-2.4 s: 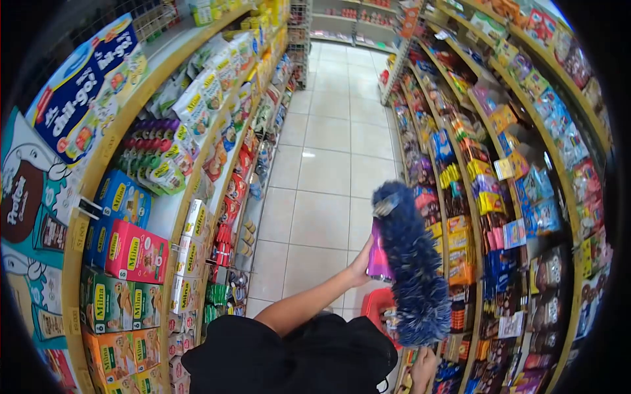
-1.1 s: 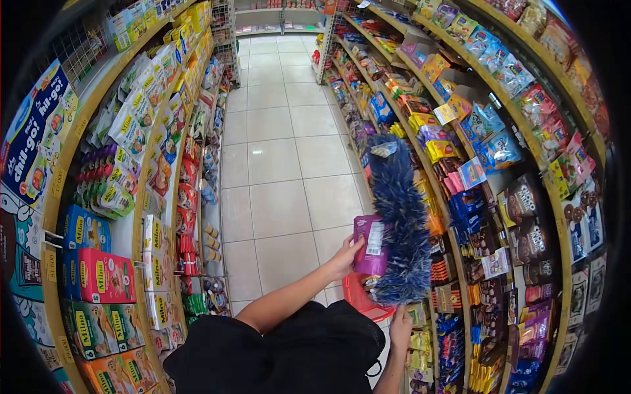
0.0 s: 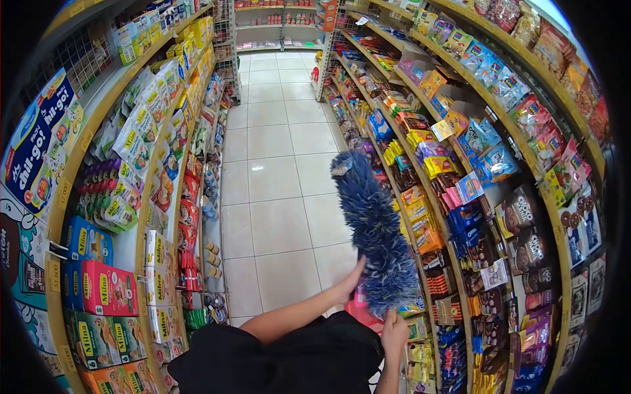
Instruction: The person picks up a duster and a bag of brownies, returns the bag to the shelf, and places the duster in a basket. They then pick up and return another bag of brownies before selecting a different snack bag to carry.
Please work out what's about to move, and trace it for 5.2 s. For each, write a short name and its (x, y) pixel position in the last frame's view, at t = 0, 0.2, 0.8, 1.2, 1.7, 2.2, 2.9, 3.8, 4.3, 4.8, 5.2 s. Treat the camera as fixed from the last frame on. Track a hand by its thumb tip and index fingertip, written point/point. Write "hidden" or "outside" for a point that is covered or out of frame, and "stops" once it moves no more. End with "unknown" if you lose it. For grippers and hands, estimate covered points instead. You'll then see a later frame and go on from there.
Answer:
blue fluffy duster: (380, 241) (375, 242) (375, 265) (372, 260) (376, 269) (355, 257) (407, 290) (391, 291) (405, 295) (399, 312) (385, 287)
pink Brownies Crispy pouch: (360, 281) (356, 262) (315, 211) (332, 239) (334, 230) (325, 242) (303, 227) (315, 212) (298, 232) (262, 311) (330, 338)
left hand: (366, 257)/(381, 267) (363, 244)/(378, 254) (307, 195)/(333, 202) (329, 215)/(354, 222) (324, 219)/(339, 223) (316, 216)/(340, 218) (292, 212)/(311, 216) (318, 205)/(330, 208) (302, 224)/(282, 225) (274, 318)/(250, 303) (332, 339)/(321, 321)
right hand: (391, 310)/(390, 317) (388, 311)/(388, 318) (404, 334)/(405, 343) (396, 331)/(395, 341) (397, 339)/(397, 345) (384, 324)/(386, 330) (408, 342)/(408, 350) (400, 352)/(404, 356) (398, 332)/(398, 340) (372, 364)/(371, 370) (373, 321)/(374, 326)

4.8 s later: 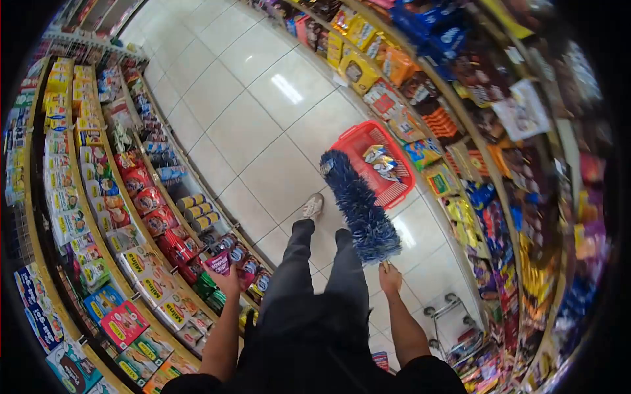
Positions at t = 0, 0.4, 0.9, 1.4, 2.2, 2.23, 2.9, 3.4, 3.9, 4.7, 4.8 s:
blue fluffy duster: (362, 210) (358, 155) (378, 163) stops
pink Brownies Crispy pouch: (218, 263) (299, 274) (287, 249) (341, 203) (376, 187) (375, 189) (396, 170) (488, 125) (546, 109) (556, 121) (556, 119)
left hand: (233, 264)/(204, 262) (314, 251)/(291, 236) (301, 237)/(282, 224) (364, 257)/(371, 213) (340, 285)/(354, 253) (341, 286)/(355, 252) (440, 255)/(447, 228) (569, 243)/(572, 218) (591, 184)/(594, 163) (585, 245)/(591, 229) (558, 245)/(564, 226)
right hand: (381, 264)/(385, 267) (377, 194)/(382, 198) (368, 222)/(377, 220) (369, 254)/(380, 242) (419, 297)/(422, 276) (422, 294)/(423, 274) (469, 264)/(473, 246) (517, 272)/(512, 257) (479, 308)/(472, 298) (599, 197)/(595, 195) (596, 195)/(593, 195)

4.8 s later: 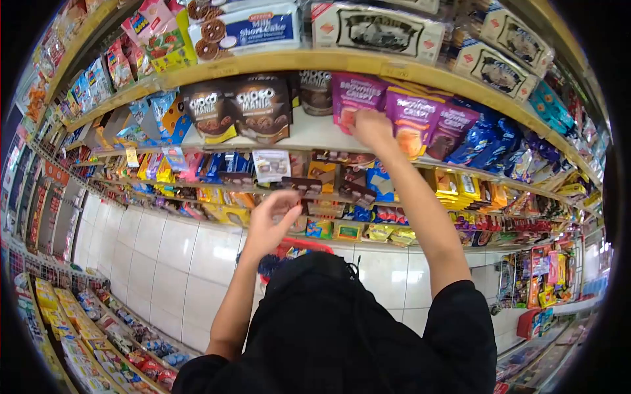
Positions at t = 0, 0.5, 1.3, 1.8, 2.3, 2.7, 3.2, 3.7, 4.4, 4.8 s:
blue fluffy duster: (278, 260) (278, 260) (278, 260) (264, 264) (283, 269) (361, 309) (362, 334) (330, 295) (130, 286) (144, 328)
pink Brownies Crispy pouch: (357, 101) (350, 103) (344, 110) stops
gold Brownies Crispy pouch with airplane top: (293, 253) (293, 253) (293, 253) (293, 253) (293, 253) (292, 262) (287, 263) (255, 258) (125, 305) (158, 337)
left hand: (298, 209)/(295, 196) (247, 266)/(244, 258) (244, 358)/(244, 357) (254, 315)/(255, 314) (270, 304)/(269, 304) (293, 269)/(290, 259) (285, 264)/(282, 262) (228, 254)/(237, 255) (96, 328)/(100, 316) (126, 350)/(124, 336)
right hand: (354, 119)/(358, 121) (337, 123)/(352, 120) (357, 360)/(362, 361) (312, 284)/(319, 277) (324, 294)/(327, 295) (354, 358)/(355, 363) (346, 381)/(348, 385) (356, 357)/(359, 358) (213, 317)/(218, 315) (199, 330)/(209, 326)

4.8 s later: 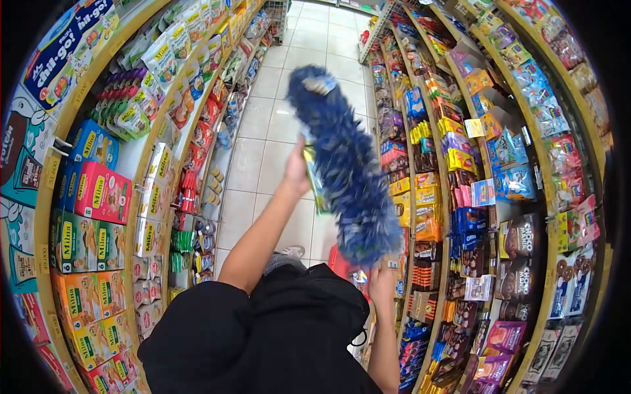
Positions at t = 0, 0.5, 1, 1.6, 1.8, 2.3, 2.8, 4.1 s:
blue fluffy duster: (348, 172) (369, 186) (361, 196) (385, 192) (402, 206) (393, 199) (392, 220) (379, 191)
gold Brownies Crispy pouch with airplane top: (314, 172) (334, 172) (370, 129) (345, 145) (361, 149) (360, 184) (338, 231) hidden
left hand: (306, 135)/(329, 136) (323, 138)/(345, 139) (333, 120)/(353, 123) (331, 114)/(351, 115) (344, 115)/(364, 117) (379, 161)/(394, 173) (349, 195)/(361, 213) (375, 174)/(387, 178)
right hand: (374, 263)/(374, 269) (378, 275)/(375, 280) (381, 279)/(380, 283) (382, 278)/(378, 283) (394, 279)/(390, 286) (387, 276)/(386, 280) (382, 288)/(376, 297) (378, 270)/(377, 277)

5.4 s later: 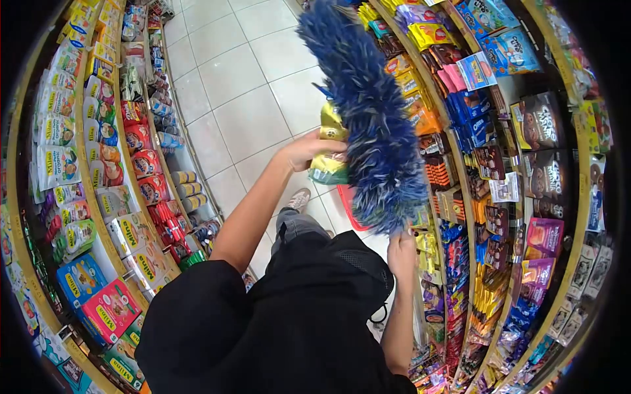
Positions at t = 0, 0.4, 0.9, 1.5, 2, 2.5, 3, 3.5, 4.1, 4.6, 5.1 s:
blue fluffy duster: (375, 123) (417, 132) (392, 145) (363, 175) (429, 164) (420, 146) (377, 154) (334, 174) (366, 171) (367, 171) (378, 174)
gold Brownies Crispy pouch with airplane top: (333, 143) (320, 119) (307, 79) (283, 76) (307, 80) (353, 147) (363, 158) (308, 182) (338, 187) (335, 208) (369, 231)
left hand: (345, 148)/(348, 142) (320, 123)/(330, 119) (291, 73)/(306, 64) (284, 73)/(284, 66) (310, 82)/(311, 69) (344, 150)/(356, 142) (357, 156)/(372, 162) (311, 177)/(320, 177) (333, 187)/(339, 192) (333, 205)/(336, 210) (362, 231)/(359, 217)
right hand: (394, 231)/(393, 239) (415, 230)/(409, 243) (405, 249)/(402, 258) (403, 268)/(404, 271) (421, 256)/(417, 263) (412, 234)/(405, 246) (390, 237)/(386, 244) (362, 229)/(364, 232) (370, 210)/(371, 212) (367, 219)/(375, 216) (379, 233)/(378, 227)

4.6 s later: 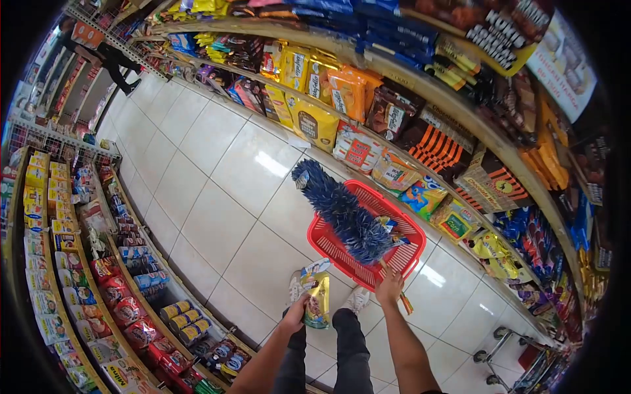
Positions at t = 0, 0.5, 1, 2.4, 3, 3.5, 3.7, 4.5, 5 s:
blue fluffy duster: (345, 215) (326, 226) stops
gold Brownies Crispy pouch with airplane top: (314, 295) (314, 356) outside hidden hidden hidden hidden hidden hidden
left hand: (309, 294)/(320, 296) (304, 359)/(305, 327) outside unknown
right hand: (381, 278)/(391, 267) (315, 368)/(319, 351) outside unknown

